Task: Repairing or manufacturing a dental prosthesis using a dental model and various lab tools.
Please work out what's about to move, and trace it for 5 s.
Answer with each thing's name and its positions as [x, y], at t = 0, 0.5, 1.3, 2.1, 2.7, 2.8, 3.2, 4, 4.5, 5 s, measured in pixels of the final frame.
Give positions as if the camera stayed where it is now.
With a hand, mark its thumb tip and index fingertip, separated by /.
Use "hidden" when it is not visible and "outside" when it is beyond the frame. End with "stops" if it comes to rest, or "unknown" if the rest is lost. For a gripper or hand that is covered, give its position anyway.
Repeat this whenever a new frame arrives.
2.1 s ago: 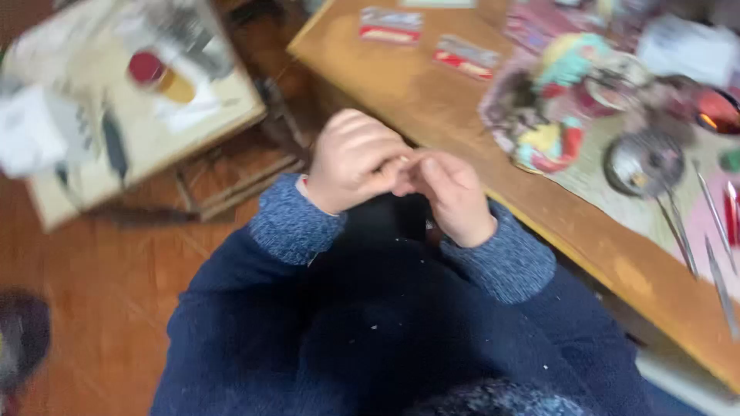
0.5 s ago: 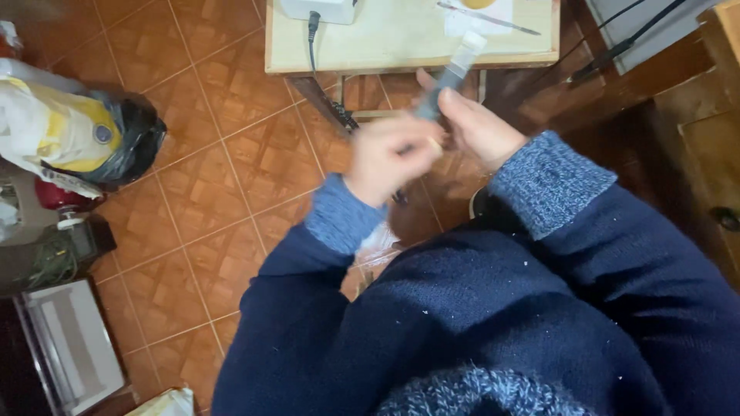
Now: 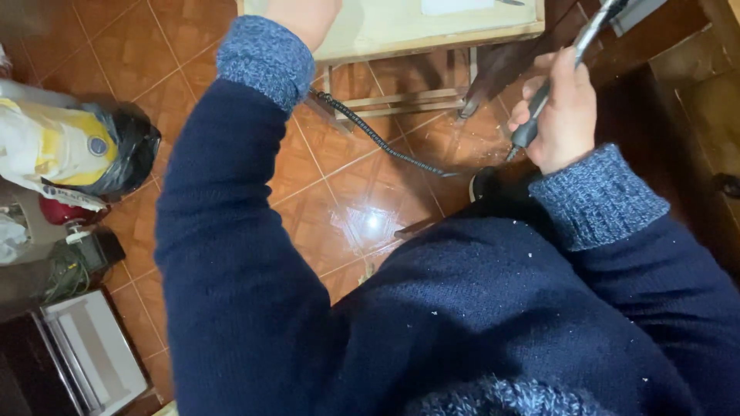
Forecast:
grey rotary handpiece with pink bur: [557, 83] [519, 106] [479, 170] [508, 171] [508, 170] [508, 170] [512, 170] [515, 169] stops
small ivory denture tooth: hidden hidden [454, 142] [468, 148] stops
right hand: [572, 50]/[543, 65] [525, 65]/[500, 88] [450, 154]/[468, 152] [460, 158]/[478, 158] [459, 161]/[491, 164] [460, 161]/[493, 163] [461, 164]/[494, 166] [465, 167]/[502, 166] [463, 161]/[484, 166] [461, 162]/[495, 169]

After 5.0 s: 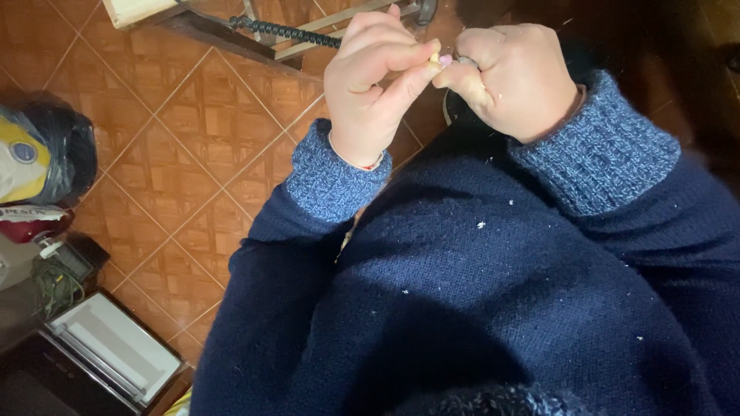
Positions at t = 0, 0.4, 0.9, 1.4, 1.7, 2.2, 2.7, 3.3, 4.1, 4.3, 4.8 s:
grey rotary handpiece with pink bur: [466, 60] [458, 60] [462, 59] [474, 64] [470, 66] [470, 68] [475, 68] stops
small ivory denture tooth: [435, 58] [436, 60] [441, 60] [442, 67] [440, 67] [438, 65] [445, 72] [445, 72] [446, 70] stops
left hand: [440, 66]/[432, 55] [439, 66]/[435, 52] [442, 64]/[437, 52] [439, 71]/[437, 59] [442, 73]/[438, 58] [437, 72]/[433, 61] [440, 75]/[440, 63] [443, 74]/[439, 64] [446, 74]/[445, 65] stops
right hand: [431, 78]/[476, 79] [436, 74]/[453, 82] [442, 73]/[462, 81] [436, 83]/[475, 83] [437, 83]/[470, 84] [444, 86]/[479, 81] [442, 91]/[482, 80] [444, 90]/[484, 81] [443, 86]/[474, 90] [440, 87]/[476, 91] [453, 86]/[485, 88]

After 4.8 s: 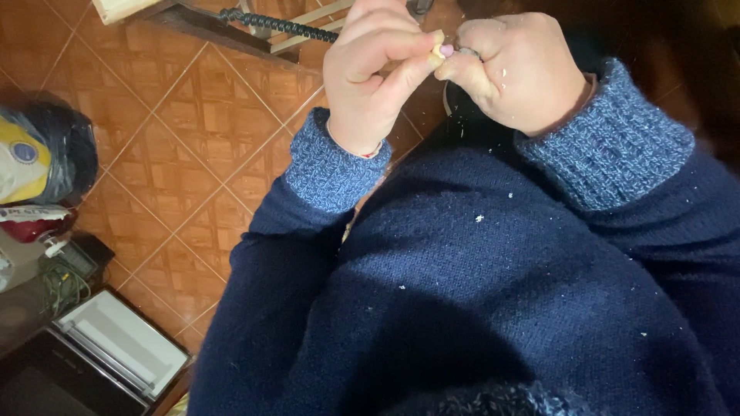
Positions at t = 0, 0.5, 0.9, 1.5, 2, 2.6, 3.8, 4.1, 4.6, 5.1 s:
grey rotary handpiece with pink bur: [467, 52] [472, 49] [469, 49] [477, 53] [486, 52] [487, 53] [480, 51] [480, 52] [479, 51] [472, 51]
small ivory denture tooth: [438, 51] [440, 49] [447, 49] [450, 49] [455, 53] [457, 52] [448, 53] [448, 54] [446, 50] [442, 51]
left hand: [440, 54]/[435, 46] [443, 58]/[437, 45] [448, 55]/[442, 40] [447, 53]/[442, 42] [454, 59]/[452, 43] [458, 55]/[455, 44] [447, 54]/[445, 44] [445, 55]/[441, 45] stops
right hand: [442, 69]/[477, 70] [440, 65]/[470, 64] [449, 61]/[457, 68] [452, 66]/[479, 72] [451, 74]/[486, 65] [456, 71]/[488, 67] [451, 75]/[488, 55] [448, 75]/[487, 55] [450, 72]/[481, 51] [442, 69]/[467, 67]

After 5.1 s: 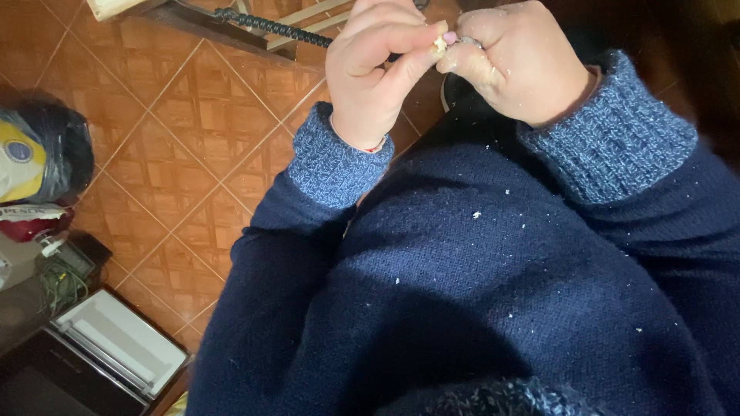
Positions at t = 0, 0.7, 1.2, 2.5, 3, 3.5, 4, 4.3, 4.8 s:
grey rotary handpiece with pink bur: [471, 43] [467, 43] [463, 38] [472, 45] [468, 42] [501, 42] [491, 39] [496, 25] [551, 19]
small ivory denture tooth: [439, 43] [438, 43] [432, 38] [438, 50] [436, 47] [436, 33] [433, 31] [443, 25] [415, 48]
left hand: [443, 49]/[434, 37] [442, 48]/[433, 34] [436, 43]/[429, 30] [436, 50]/[433, 40] [436, 49]/[432, 36] [433, 36]/[424, 18] [430, 33]/[429, 8] [436, 25]/[433, 6] outside
right hand: [440, 61]/[465, 60] [443, 59]/[470, 61] [435, 48]/[448, 56] [437, 67]/[474, 56] [435, 65]/[469, 58] [453, 19]/[447, 37] [438, 21]/[438, 35] [449, 17]/[446, 26] [511, 23]/outside

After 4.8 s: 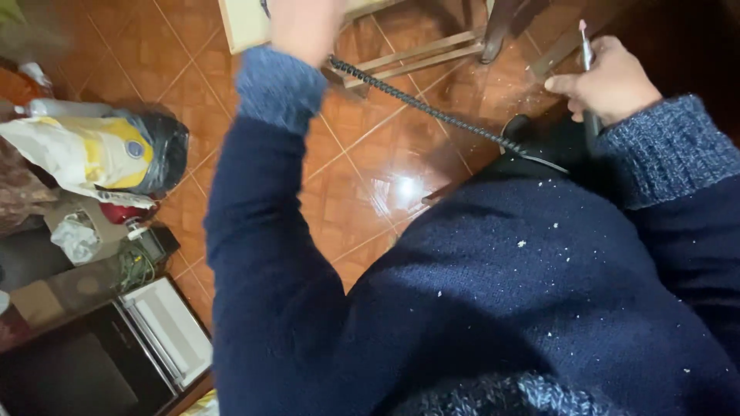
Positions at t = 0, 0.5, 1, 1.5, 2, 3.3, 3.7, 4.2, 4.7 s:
grey rotary handpiece with pink bur: [590, 88] [557, 80] [418, 44] outside outside stops
small ivory denture tooth: [473, 91] [448, 104] [427, 116] hidden hidden hidden hidden hidden hidden
left hand: [337, 4]/[334, 3] [298, 10]/[289, 7] [420, 126]/[421, 117] [258, 27]/[252, 28] outside outside outside outside outside
right hand: [552, 86]/[584, 54] [515, 61]/[539, 42] [424, 74]/outside [472, 147]/[463, 136] [663, 222]/[667, 219] outside outside outside outside

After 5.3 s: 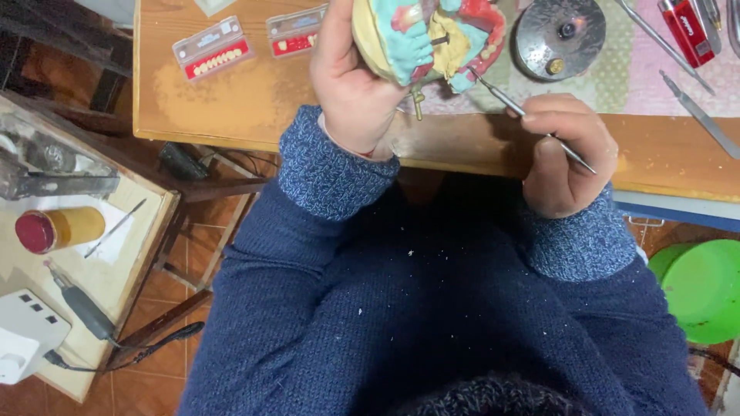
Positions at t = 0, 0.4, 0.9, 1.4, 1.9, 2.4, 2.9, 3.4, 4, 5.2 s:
hinged blue and yellow dental model with red wax: [425, 40] [414, 40] [413, 48] [429, 49] [425, 47] [405, 47] [412, 51] [420, 49] [413, 48] [400, 55]
double-ended metal wax spatula: [534, 122] [670, 85] outside [538, 117] [536, 135] [725, 44] [631, 85] [523, 133] [543, 130] [631, 89]
left hand: [438, 60]/outside [437, 58]/outside [436, 61]/outside [445, 58]/outside [438, 58]/outside [433, 63]/outside [435, 67]/outside [429, 58]/outside [428, 62]/outside [418, 40]/outside
right hand: [551, 132]/[536, 119] [662, 89]/[641, 78] [711, 18]/[679, 27] [559, 123]/[544, 110] [541, 141]/[529, 130] [711, 49]/[682, 33] [656, 74]/[621, 76] [527, 144]/[517, 129] [558, 139]/[544, 128] [643, 105]/[636, 95]

